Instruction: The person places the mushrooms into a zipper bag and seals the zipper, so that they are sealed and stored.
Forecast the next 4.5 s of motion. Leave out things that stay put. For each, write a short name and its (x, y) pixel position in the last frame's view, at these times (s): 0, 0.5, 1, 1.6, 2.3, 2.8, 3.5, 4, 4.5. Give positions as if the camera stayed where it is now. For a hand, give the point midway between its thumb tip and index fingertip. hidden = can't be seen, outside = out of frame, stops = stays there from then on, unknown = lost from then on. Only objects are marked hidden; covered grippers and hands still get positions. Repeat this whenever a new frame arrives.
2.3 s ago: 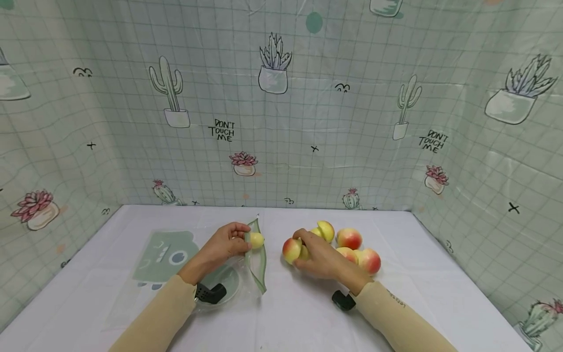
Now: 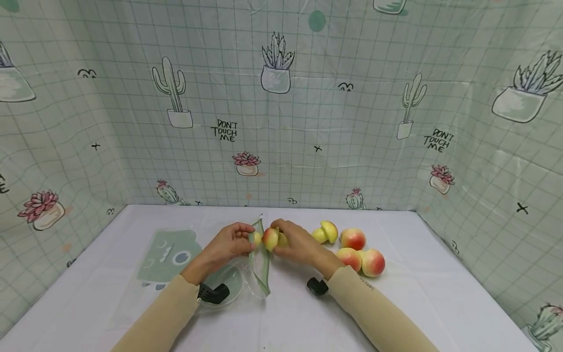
red-capped yellow toy mushroom: (274, 239) (267, 239) (266, 240) (265, 243) stops
right hand: (274, 237) (269, 237) (266, 238) (267, 240) stops

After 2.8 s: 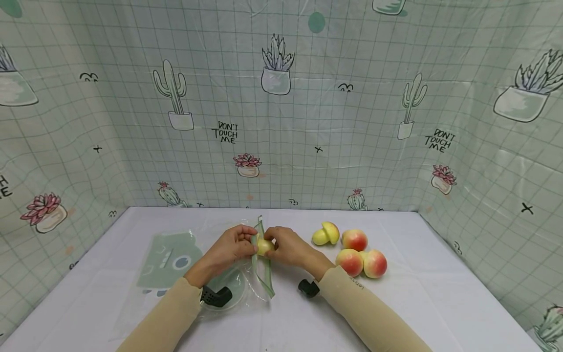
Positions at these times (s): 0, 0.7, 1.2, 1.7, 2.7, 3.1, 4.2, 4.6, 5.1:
right hand: (267, 247) (267, 246) (267, 245) (266, 245) (265, 246) (270, 242) (287, 239) (294, 236) (314, 240)

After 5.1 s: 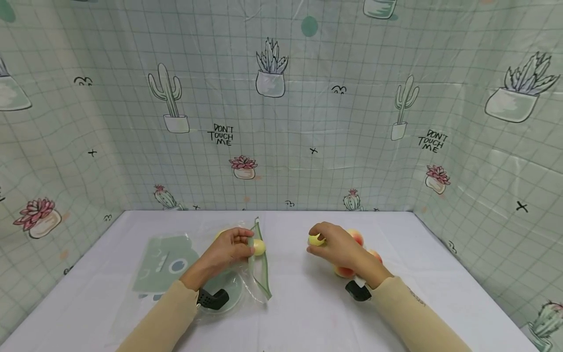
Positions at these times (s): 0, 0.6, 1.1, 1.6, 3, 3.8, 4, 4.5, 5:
red-capped yellow toy mushroom: (344, 268) (344, 268) (342, 263) (343, 263) (335, 263) (324, 260) (321, 260) (311, 258) (306, 258)
right hand: (310, 241) (326, 251) (336, 257) (338, 259) (330, 257) (324, 255) (323, 257) (311, 254) (308, 254)

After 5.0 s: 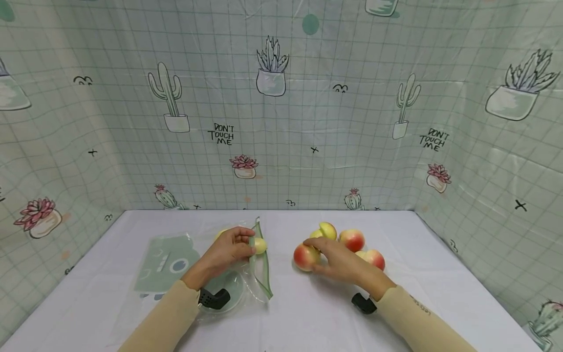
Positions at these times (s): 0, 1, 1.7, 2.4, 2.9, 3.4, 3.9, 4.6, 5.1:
red-capped yellow toy mushroom: (307, 257) (302, 256) (302, 256) (302, 257) (296, 252) (285, 246) (279, 245) (276, 244) (273, 244)
right hand: (310, 253) (305, 253) (304, 253) (304, 254) (297, 249) (287, 244) (281, 243) (279, 241) (274, 242)

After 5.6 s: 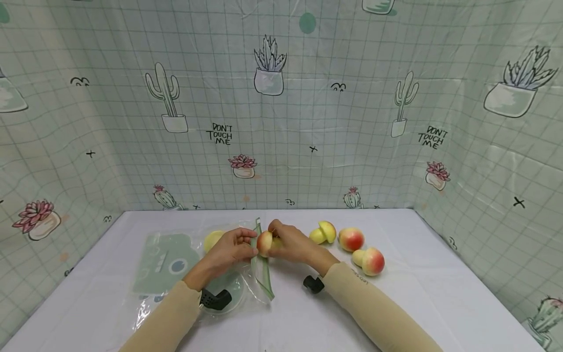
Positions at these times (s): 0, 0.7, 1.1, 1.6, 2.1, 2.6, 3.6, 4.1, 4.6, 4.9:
red-capped yellow toy mushroom: (267, 243) (263, 247) (262, 247) (260, 247) stops
right hand: (270, 243) (271, 246) (269, 246) (265, 246) (264, 245) (262, 245) (261, 244) (269, 241) (276, 244) (282, 245)

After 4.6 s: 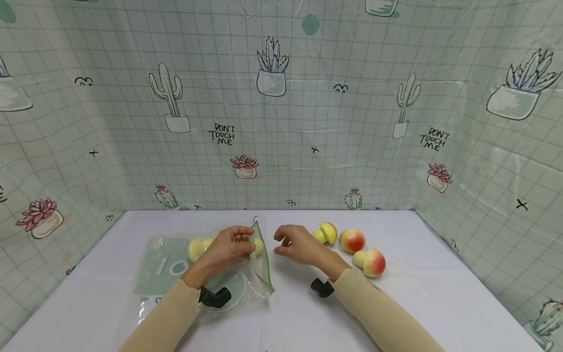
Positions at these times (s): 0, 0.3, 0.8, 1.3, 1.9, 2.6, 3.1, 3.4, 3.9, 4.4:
right hand: (277, 245) (283, 246) (293, 247) (299, 246) (319, 246) (342, 252) (351, 255) (360, 258) (363, 258) (355, 260)

